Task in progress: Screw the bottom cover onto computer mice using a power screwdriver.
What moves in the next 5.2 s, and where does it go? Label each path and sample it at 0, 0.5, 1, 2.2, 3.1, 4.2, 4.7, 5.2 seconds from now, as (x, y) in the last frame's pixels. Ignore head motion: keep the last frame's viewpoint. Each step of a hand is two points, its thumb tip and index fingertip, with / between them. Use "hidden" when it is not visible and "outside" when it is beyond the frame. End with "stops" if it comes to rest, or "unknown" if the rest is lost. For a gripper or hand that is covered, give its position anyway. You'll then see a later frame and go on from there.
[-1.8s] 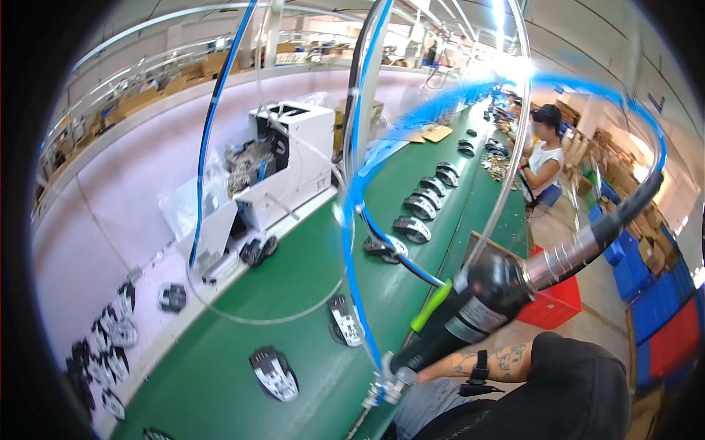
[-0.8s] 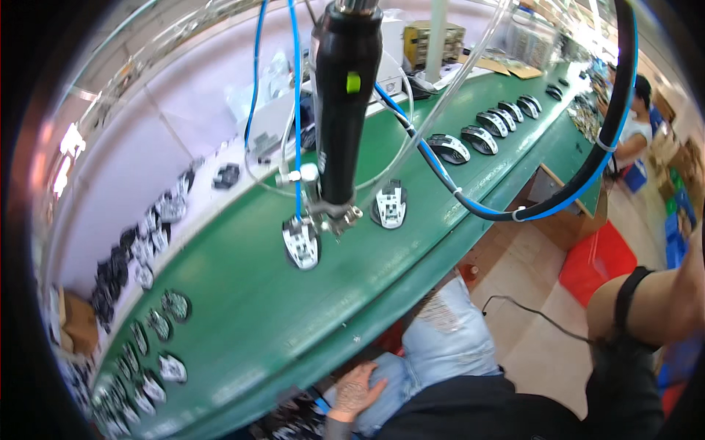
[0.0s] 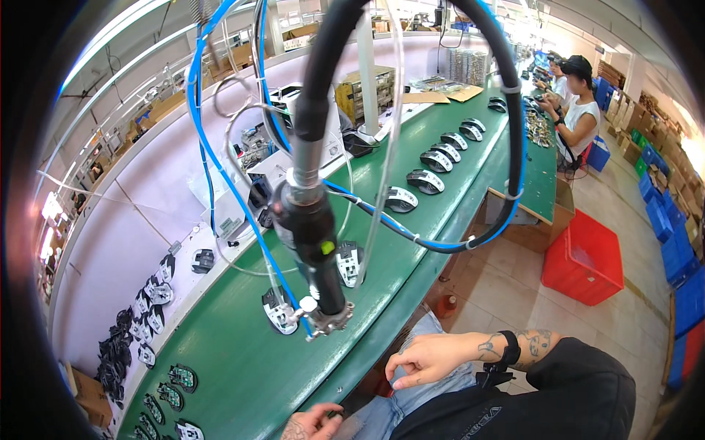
black power screwdriver: (312, 244) (312, 244) (331, 189) (338, 186) (329, 173) (279, 232) (288, 226) (272, 238)
black and white mouse top shell: (188, 431) (188, 431) (192, 425) (190, 376) (214, 359) hidden hidden hidden
black mouse base with circuit board: (183, 377) (183, 377) (183, 377) hidden hidden (202, 341) (223, 345) (217, 347)
left hand: (340, 419)/(339, 408) (292, 410)/(281, 404) (198, 414)/(184, 422) (193, 361)/(180, 375) (225, 353)/(205, 349) (234, 335)/(244, 310) (245, 332)/(254, 316) (248, 340)/(258, 317)
right hand: (400, 385)/(397, 378) (388, 339)/(388, 334) (277, 202)/(288, 150) (264, 215)/(263, 172) (258, 182)/(243, 182) (237, 188)/(202, 193) (244, 182)/(217, 214) (214, 223)/(202, 212)

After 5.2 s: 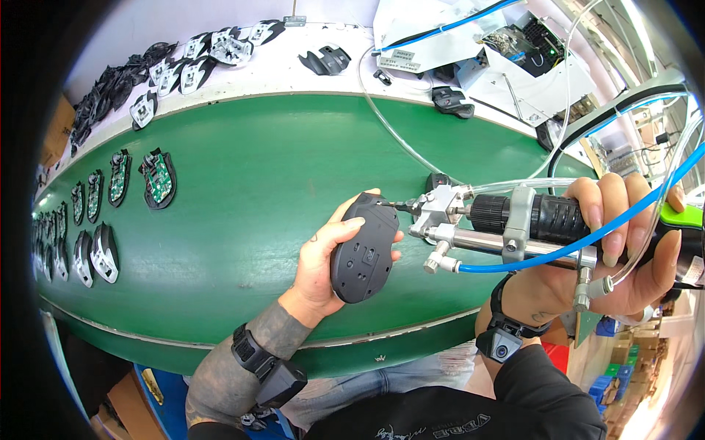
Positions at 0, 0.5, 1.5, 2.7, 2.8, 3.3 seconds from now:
black power screwdriver: (584, 220) (584, 215) (558, 303) (552, 369) (547, 370) (601, 320)
black mouse base with circuit board: (363, 249) (367, 246) (308, 227) (317, 248) (313, 248) hidden
left hand: (353, 222)/(377, 195) (363, 220)/(378, 189) (284, 200)/(303, 160) (296, 220)/(314, 181) (293, 219)/(311, 183) (323, 207)/(320, 183)
right hand: (679, 253)/(676, 204) (686, 236)/(677, 195) (672, 366)/(639, 332) unknown

